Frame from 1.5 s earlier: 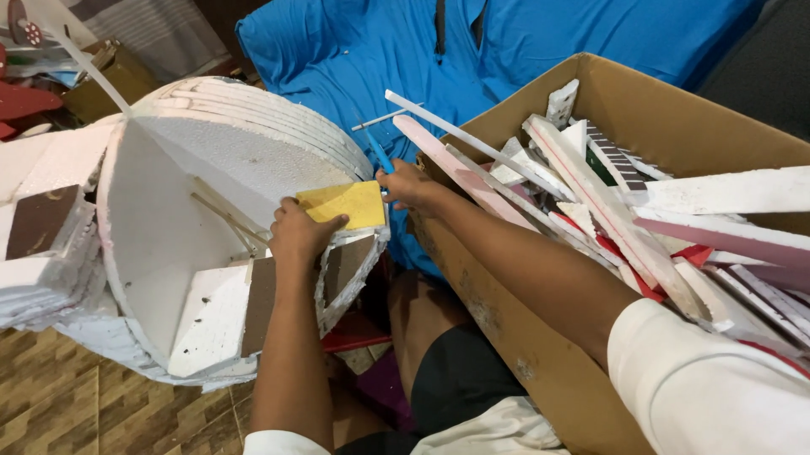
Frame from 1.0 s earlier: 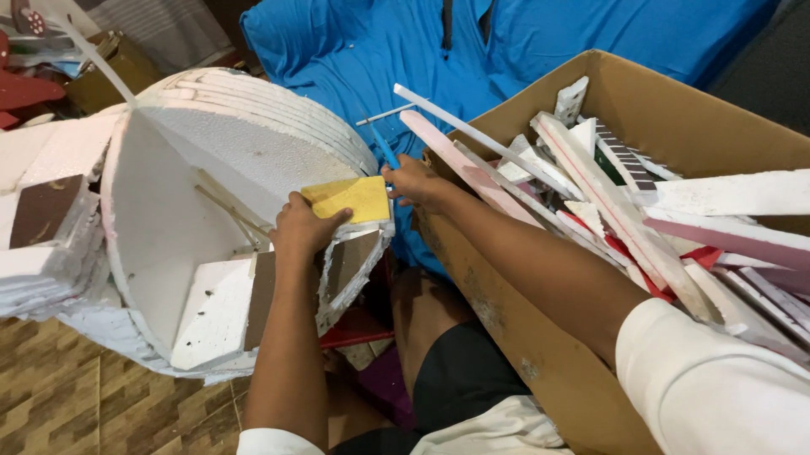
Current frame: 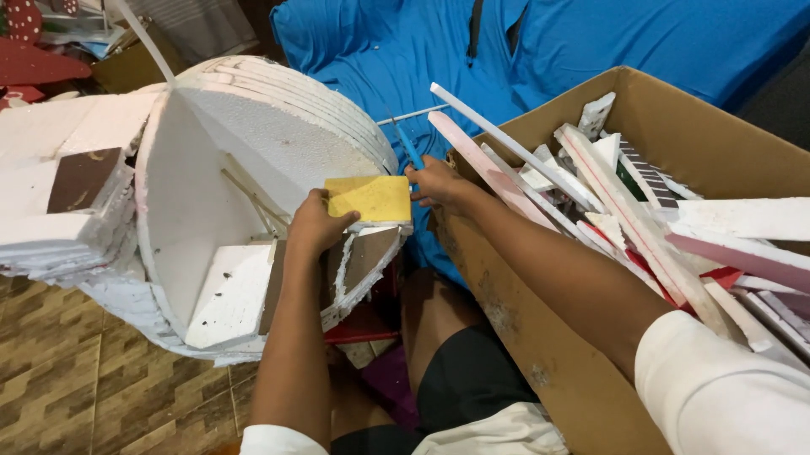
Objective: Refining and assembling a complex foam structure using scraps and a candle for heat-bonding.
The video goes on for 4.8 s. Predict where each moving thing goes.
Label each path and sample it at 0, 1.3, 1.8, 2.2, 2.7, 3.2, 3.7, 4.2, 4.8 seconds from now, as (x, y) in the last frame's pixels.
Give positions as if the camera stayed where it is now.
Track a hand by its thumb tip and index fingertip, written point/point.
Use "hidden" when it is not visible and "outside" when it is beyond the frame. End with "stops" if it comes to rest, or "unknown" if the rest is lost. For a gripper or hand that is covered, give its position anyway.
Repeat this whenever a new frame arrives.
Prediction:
left hand: (358, 215)/(325, 194) (358, 213)/(323, 190) (357, 214)/(331, 194) (358, 213)/(354, 200) (373, 223)/(355, 198) (376, 224)/(355, 199) (375, 224)/(355, 201) (373, 225)/(354, 202) (369, 220)/(354, 201)

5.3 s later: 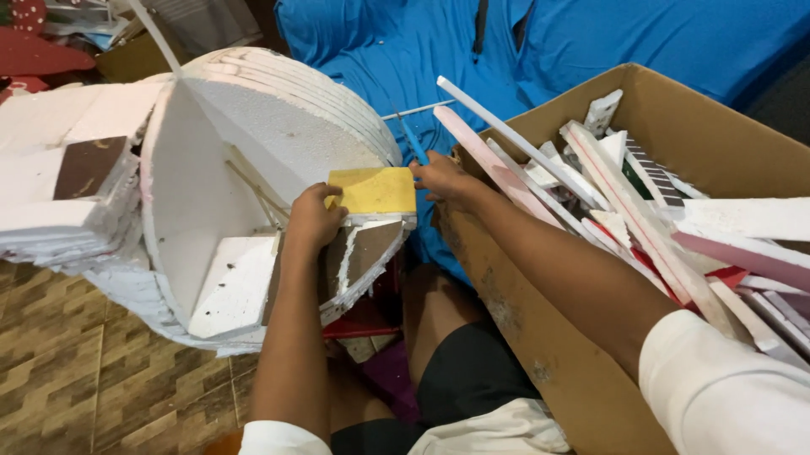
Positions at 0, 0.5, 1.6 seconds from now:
blue utility knife: (415, 144) (413, 138) (428, 117)
left hand: (344, 210)/(339, 190) (345, 206)/(338, 189) (472, 297)/(474, 277)
right hand: (408, 161)/(419, 159) (407, 155)/(407, 138) (415, 132)/(414, 129)

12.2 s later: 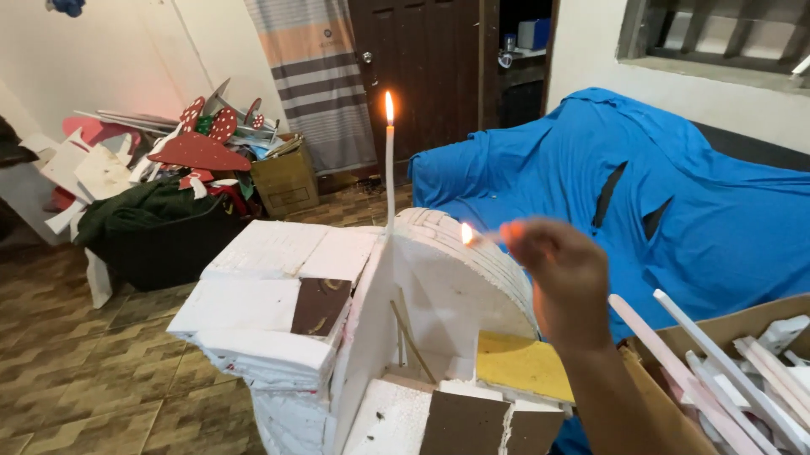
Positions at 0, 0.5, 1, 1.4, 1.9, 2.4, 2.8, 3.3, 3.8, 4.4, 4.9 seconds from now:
yellow-faced foam piece: (524, 367) (524, 367) (524, 367) (534, 360) (530, 358) (471, 356) (478, 353) (506, 367) stops
short glue stick with burnt tip: (489, 236) (545, 373) (583, 355) (603, 358) (607, 362) (577, 358) (566, 343) (524, 322) (520, 332) (518, 331) (520, 341)
right hand: (503, 239)/(519, 224) (580, 365)/(587, 352) (604, 358)/(607, 343) (624, 369)/(620, 362) (626, 370)/(620, 363) (592, 357)/(583, 353) (583, 343)/(582, 335) (541, 323)/(539, 311) (534, 329)/(529, 319) (531, 331)/(528, 321) (532, 342)/(529, 332)

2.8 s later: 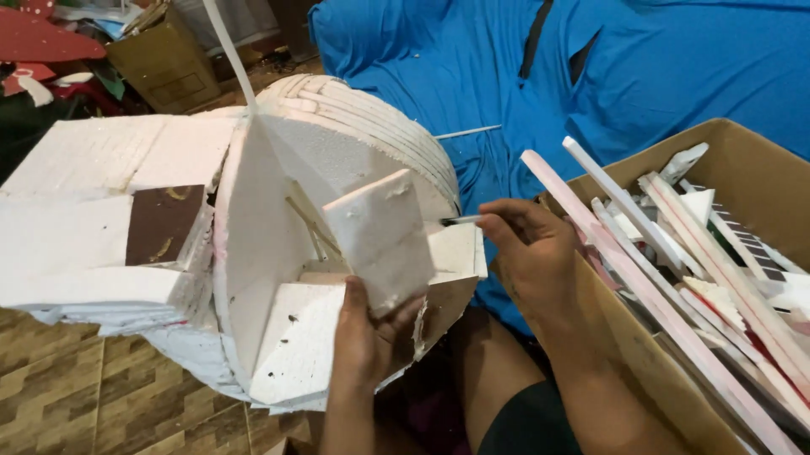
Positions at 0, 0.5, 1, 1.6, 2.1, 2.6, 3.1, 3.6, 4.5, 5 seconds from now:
yellow-faced foam piece: (380, 243) (406, 254) (407, 255) (407, 257) (407, 258) (409, 261) (405, 260) (407, 261) (407, 265) (388, 252)
short glue stick with burnt tip: (463, 220) (414, 204) (410, 216) (410, 215) (413, 226) (412, 225) (415, 238) (419, 243) (412, 236) (434, 275)
left hand: (348, 278)/(371, 264) (376, 292)/(408, 265) (376, 292)/(407, 266) (374, 293)/(411, 267) (375, 293)/(412, 268) (378, 295)/(419, 270) (373, 295)/(414, 270) (376, 296)/(412, 270) (379, 301)/(411, 274) (363, 290)/(400, 265)
right hand: (480, 216)/(481, 208) (433, 202)/(429, 189) (426, 210)/(419, 200) (425, 213)/(418, 202) (426, 225)/(421, 214) (425, 224)/(419, 214) (433, 239)/(425, 229) (430, 242)/(432, 230) (422, 240)/(424, 230) (448, 276)/(450, 264)

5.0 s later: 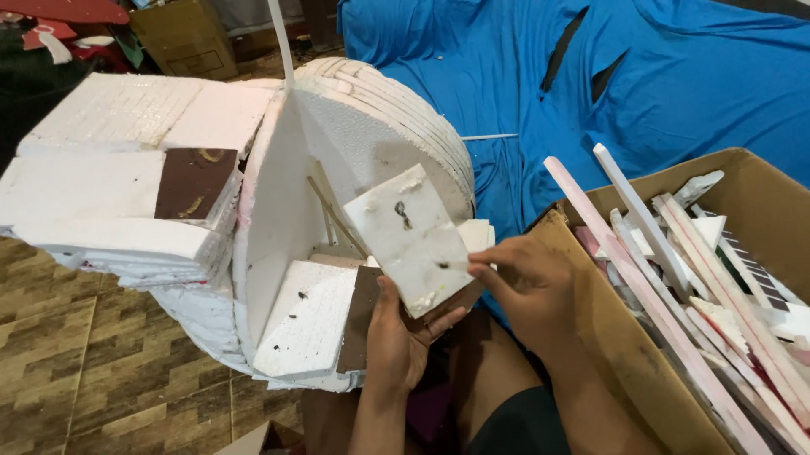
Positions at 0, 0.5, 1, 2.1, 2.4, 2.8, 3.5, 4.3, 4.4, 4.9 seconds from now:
yellow-faced foam piece: (409, 240) (404, 240) (411, 243) (427, 254) (421, 254) (413, 253) (455, 217) (448, 239) stops
short glue stick with burnt tip: (456, 265) (451, 277) (449, 280) (449, 255) (450, 248) (489, 237) (571, 243) (562, 245) stops
left hand: (381, 275)/(416, 255) (374, 273)/(404, 249) (379, 273)/(416, 256) (393, 280)/(423, 262) (387, 282)/(415, 267) (377, 282)/(405, 266) (438, 249)/(446, 219) (434, 263)/(447, 239) (434, 263)/(446, 239) (435, 267)/(446, 228)
right hand: (470, 267)/(472, 257) (462, 277)/(461, 268) (456, 280)/(453, 278) (458, 262)/(459, 260) (458, 259)/(460, 257) (497, 246)/(501, 242) (582, 250)/(592, 247) (574, 252)/(582, 249) stops

